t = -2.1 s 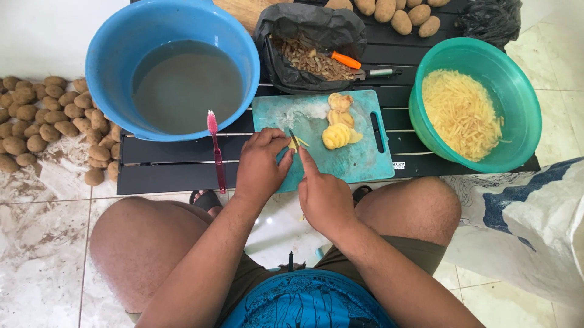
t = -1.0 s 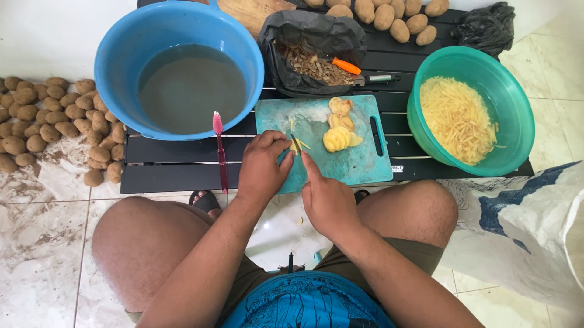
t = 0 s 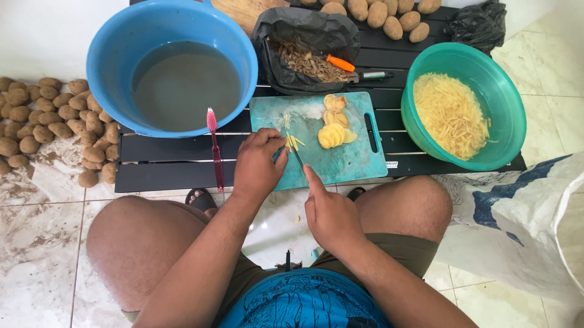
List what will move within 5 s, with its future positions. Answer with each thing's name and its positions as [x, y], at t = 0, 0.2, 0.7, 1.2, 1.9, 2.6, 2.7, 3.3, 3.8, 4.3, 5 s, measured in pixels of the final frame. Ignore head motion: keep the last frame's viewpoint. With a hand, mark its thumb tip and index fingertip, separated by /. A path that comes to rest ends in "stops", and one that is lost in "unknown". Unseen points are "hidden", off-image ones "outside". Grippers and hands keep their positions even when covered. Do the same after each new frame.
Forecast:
small knife with yellow-orange handle: [300, 161] [295, 150] [293, 149] [301, 167] [291, 147] [294, 153] [292, 149] [295, 162] [309, 178] [332, 168] [336, 170]
left hand: [285, 151]/[286, 142] [286, 150]/[286, 141] [286, 150]/[286, 142] [285, 149]/[285, 142] [284, 149]/[285, 143] [283, 148]/[284, 142] [282, 148]/[284, 143] [282, 147]/[284, 143] [285, 148]/[286, 144] [292, 150]/[283, 123] [321, 147]/[318, 138]
right hand: [315, 198]/[309, 166] [306, 185]/[300, 153] [303, 184]/[296, 153] [314, 204]/[308, 171] [303, 181]/[297, 151] [308, 190]/[301, 159] [305, 184]/[298, 152] [309, 199]/[303, 168] [327, 210]/[312, 180] [345, 199]/[332, 169] [346, 198]/[336, 167]

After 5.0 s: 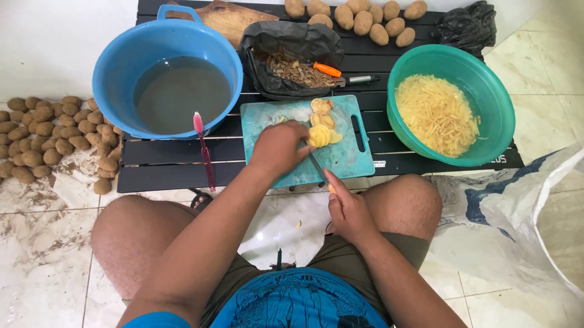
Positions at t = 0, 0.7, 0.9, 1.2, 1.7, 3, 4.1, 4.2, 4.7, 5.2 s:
small knife with yellow-orange handle: [321, 170] [316, 170] [307, 170] [296, 172] [291, 174] [287, 170] [291, 176] [290, 170] [278, 161] [286, 178]
small yellow potato piece: hidden [282, 146] [281, 153] [282, 158] [272, 159] stops
left hand: [309, 150]/[306, 142] [283, 153]/[280, 147] [274, 164]/[274, 150] [273, 165]/[272, 158] stops
right hand: [331, 198]/[322, 168] [328, 198]/[317, 170] [320, 198]/[308, 171] [308, 198]/[297, 170] [301, 202]/[294, 173] [298, 202]/[293, 172] [302, 211]/[296, 179] [301, 205]/[294, 174] [290, 188]/[282, 161] [299, 213]/[294, 179]

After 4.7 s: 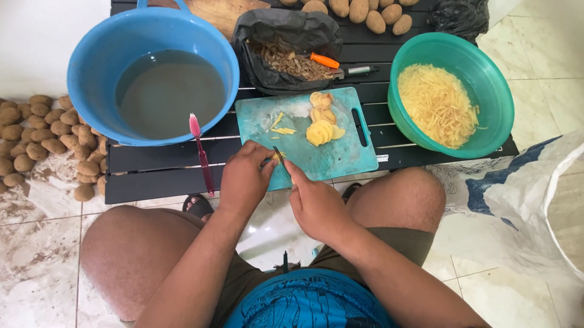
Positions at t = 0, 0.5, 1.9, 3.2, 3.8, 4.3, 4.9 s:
small knife with yellow-orange handle: [282, 160] [291, 178] [287, 169] [285, 170] [286, 168] stops
right hand: [297, 189]/[286, 160] [306, 214]/[298, 178] [301, 204]/[293, 170] [297, 208]/[288, 172] [298, 204]/[291, 168] [298, 206]/[290, 171] [297, 199]/[288, 165]

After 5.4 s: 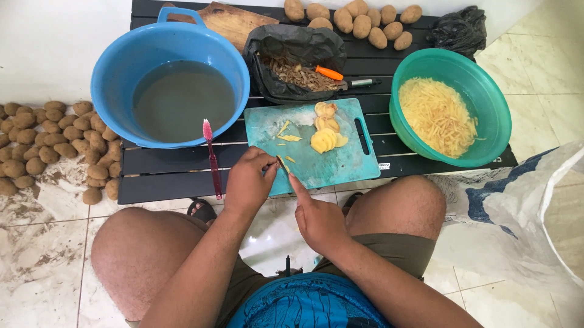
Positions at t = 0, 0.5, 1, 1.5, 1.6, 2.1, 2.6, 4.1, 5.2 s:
small knife with yellow-orange handle: [287, 172] [283, 167] [291, 173] [299, 173] [301, 172] [301, 171] [308, 175] [305, 173] [294, 172]
small yellow potato piece: [278, 163] [277, 161] [277, 162] [277, 157] [277, 156] [278, 151] hidden [272, 153] [274, 162]
left hand: [274, 168]/[275, 165] [275, 168]/[275, 166] [274, 165]/[274, 162] [274, 164]/[272, 161] [274, 160]/[274, 156] [278, 166]/[286, 154] [277, 154]/[285, 142] [267, 160]/[269, 150] [271, 171]/[270, 162]
right hand: [301, 206]/[291, 175] [299, 201]/[289, 171] [307, 201]/[294, 174] [311, 193]/[301, 172] [311, 190]/[302, 170] [312, 191]/[304, 174] [321, 185]/[310, 174] [320, 180]/[310, 172] [310, 195]/[297, 172]

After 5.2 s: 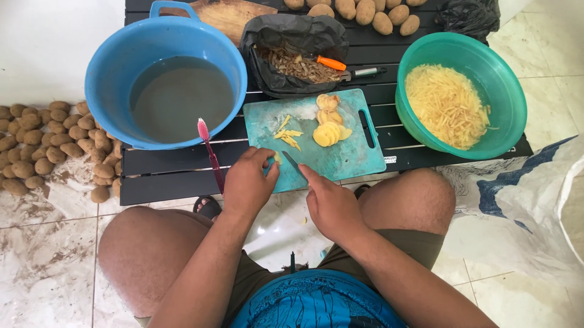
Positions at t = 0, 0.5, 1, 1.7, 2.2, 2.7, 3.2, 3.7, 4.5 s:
small knife with yellow-orange handle: [297, 168] [289, 169] [283, 156] [299, 184] [340, 168] [346, 163] [338, 167] [318, 176] [288, 159]
round yellow potato slice: hidden hidden hidden hidden hidden hidden [291, 154] [279, 161] [280, 161]
half-round yellow potato slice: hidden hidden hidden hidden hidden hidden [310, 150] [311, 161] [320, 158]
left hand: [274, 167]/[272, 158] [275, 166]/[273, 159] [277, 166]/[274, 158] [277, 165]/[276, 158] [308, 147]/[305, 135] [326, 146]/[322, 138] [287, 163]/[283, 159] [275, 167]/[269, 155] [282, 172]/[276, 158]
right hand: [313, 192]/[300, 168] [306, 201]/[295, 174] [300, 185]/[290, 160] [320, 212]/[308, 187] [353, 193]/[344, 167] [357, 188]/[349, 163] [350, 191]/[340, 166] [337, 196]/[321, 177] [307, 188]/[295, 161]

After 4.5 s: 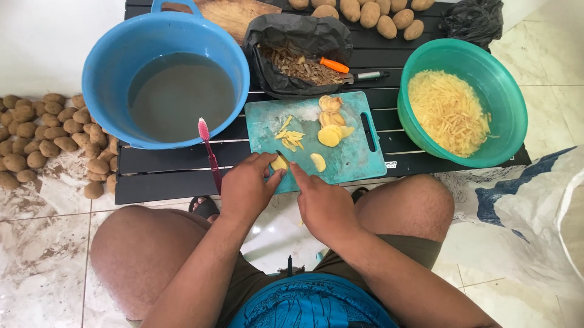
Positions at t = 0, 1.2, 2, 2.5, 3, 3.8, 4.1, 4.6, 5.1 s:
small knife with yellow-orange handle: [287, 161] [286, 162] [291, 165] [287, 166] [294, 168] [291, 172] [295, 173] [299, 173] [301, 171]
right hand: [306, 191]/[294, 164] [303, 193]/[292, 166] [309, 196]/[298, 169] [303, 198]/[292, 169] [309, 202]/[300, 170] [306, 205]/[295, 177] [310, 205]/[300, 177] [311, 210]/[308, 177] [315, 207]/[310, 175]

